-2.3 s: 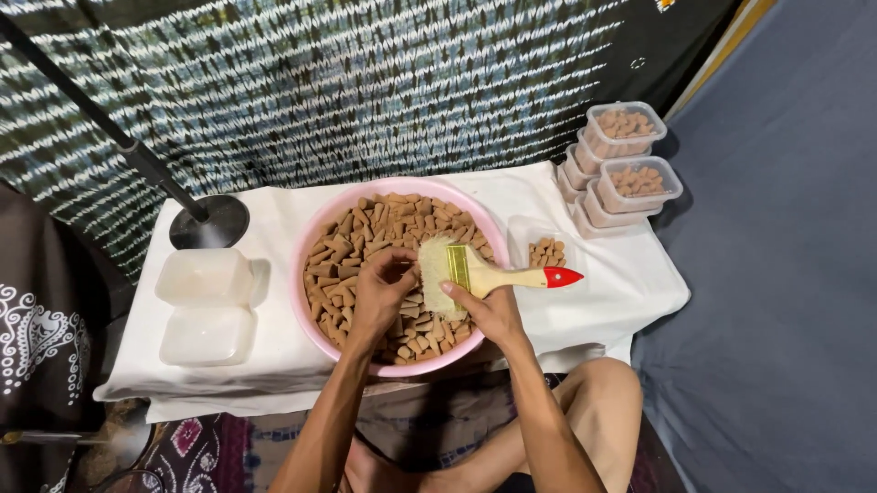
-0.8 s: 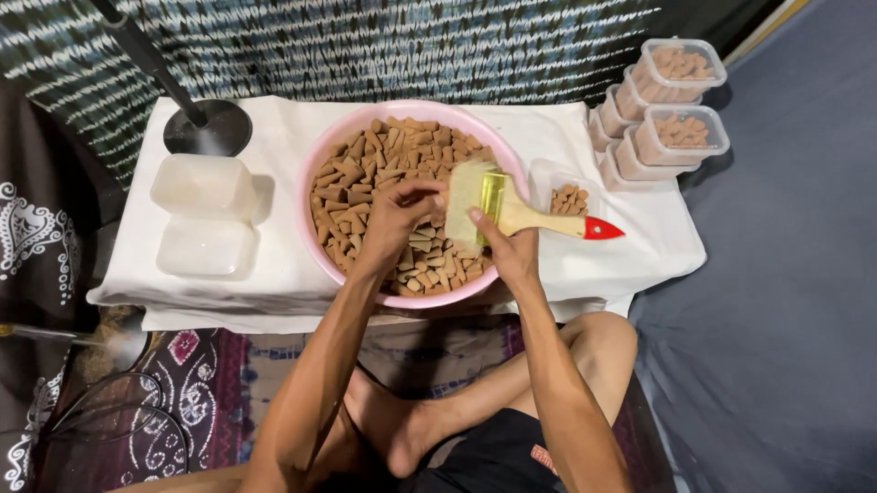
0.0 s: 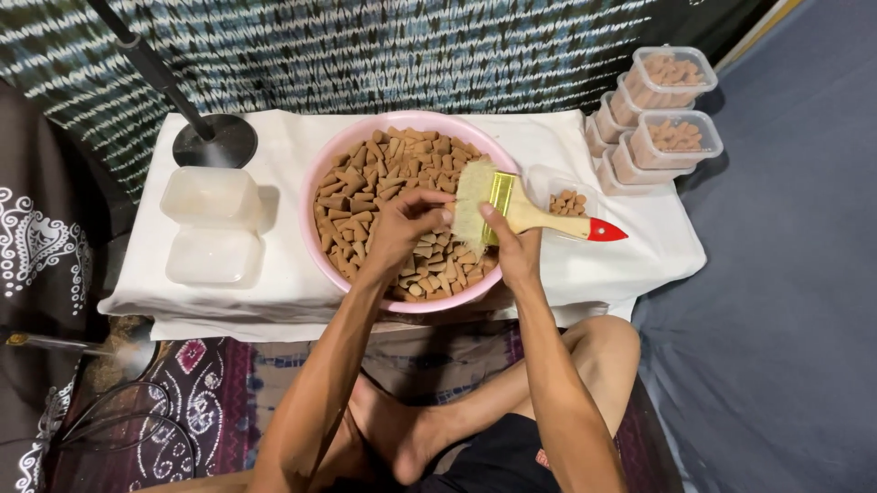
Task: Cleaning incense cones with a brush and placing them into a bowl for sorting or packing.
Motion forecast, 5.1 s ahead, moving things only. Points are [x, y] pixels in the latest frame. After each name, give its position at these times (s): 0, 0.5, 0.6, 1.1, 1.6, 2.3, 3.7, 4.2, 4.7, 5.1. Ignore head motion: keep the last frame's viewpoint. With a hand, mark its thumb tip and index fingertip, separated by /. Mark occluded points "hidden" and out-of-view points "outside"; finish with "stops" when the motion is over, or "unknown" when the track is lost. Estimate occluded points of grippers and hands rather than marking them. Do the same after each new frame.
wooden paintbrush with red tip: [515, 212] [500, 206] [510, 198] [508, 203] [497, 208] [510, 202] [511, 204] [518, 201] [508, 203] [518, 206]
brown incense cone: [451, 208] [435, 198] [444, 202] [440, 195] [433, 194] [445, 205] [439, 193] stops
left hand: [452, 219]/[452, 197] [442, 201]/[435, 184] [453, 209]/[447, 191] [447, 200]/[437, 185] [438, 197]/[430, 179] [449, 209]/[445, 190] [439, 197]/[436, 181] [438, 198]/[440, 183] [442, 197]/[446, 184] [440, 195]/[439, 180]
right hand: [478, 206]/[500, 187] [461, 214]/[483, 185] [467, 201]/[495, 174] [466, 208]/[494, 177] [458, 218]/[484, 186] [472, 201]/[497, 181] [473, 201]/[504, 181] [477, 192]/[507, 172] [464, 196]/[495, 174] [474, 197]/[495, 168]

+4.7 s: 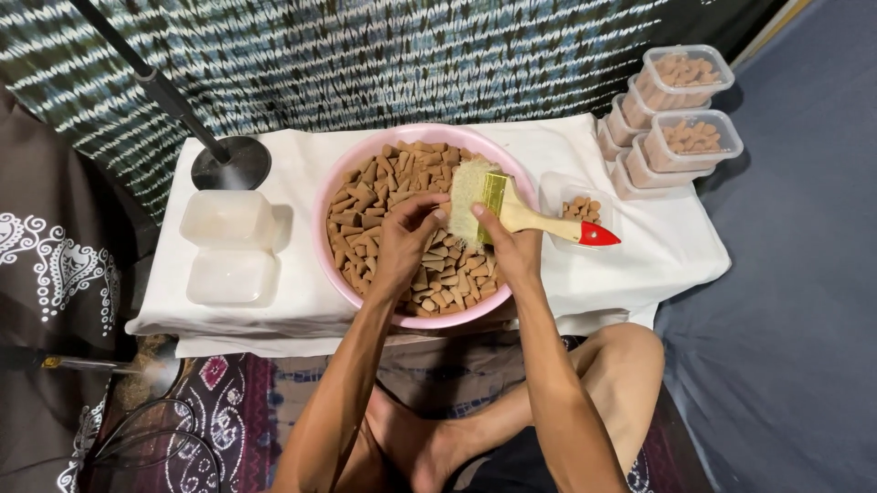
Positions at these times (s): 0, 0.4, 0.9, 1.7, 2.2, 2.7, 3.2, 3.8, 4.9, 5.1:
wooden paintbrush with red tip: [514, 214] [523, 216] [508, 216] [511, 218] [515, 224] [581, 215] [654, 210] [675, 207] [667, 211] [666, 212]
brown incense cone: [447, 208] [446, 204] [439, 204] [445, 207] [455, 198] [495, 191] [572, 224] [587, 224] hidden hidden
left hand: [446, 210]/[450, 196] [444, 208]/[444, 193] [440, 208]/[442, 193] [438, 212]/[440, 198] [452, 202]/[455, 188] [488, 191]/[495, 179] [568, 224]/[581, 210] [572, 230]/[585, 228] [575, 231]/[573, 237] [575, 232]/[575, 235]
right hand: [468, 208]/[500, 184] [478, 208]/[500, 178] [462, 213]/[483, 182] [475, 213]/[497, 201] [475, 217]/[487, 209] [539, 199]/[546, 197] [615, 190]/[633, 185] [640, 181]/[646, 191] [632, 186]/[639, 203] [630, 188]/[637, 203]

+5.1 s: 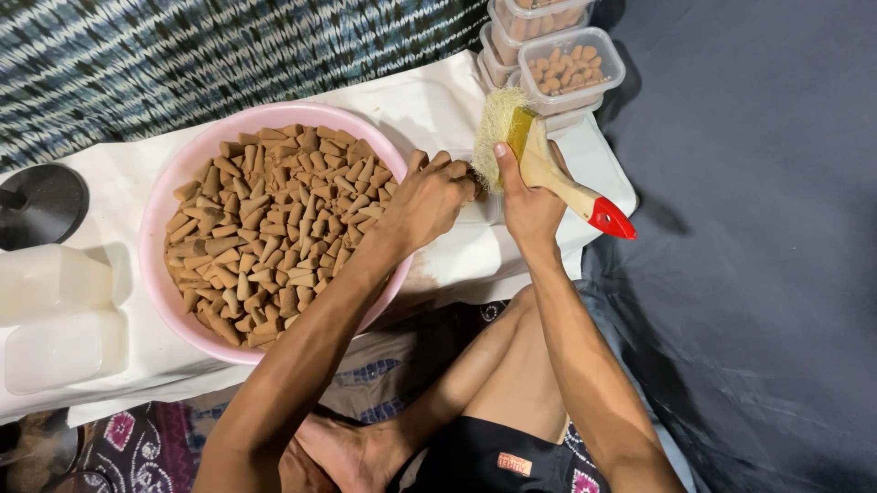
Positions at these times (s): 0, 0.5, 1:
left hand: [462, 198]/[463, 201] [463, 199]/[462, 204] [438, 198]/[441, 180]

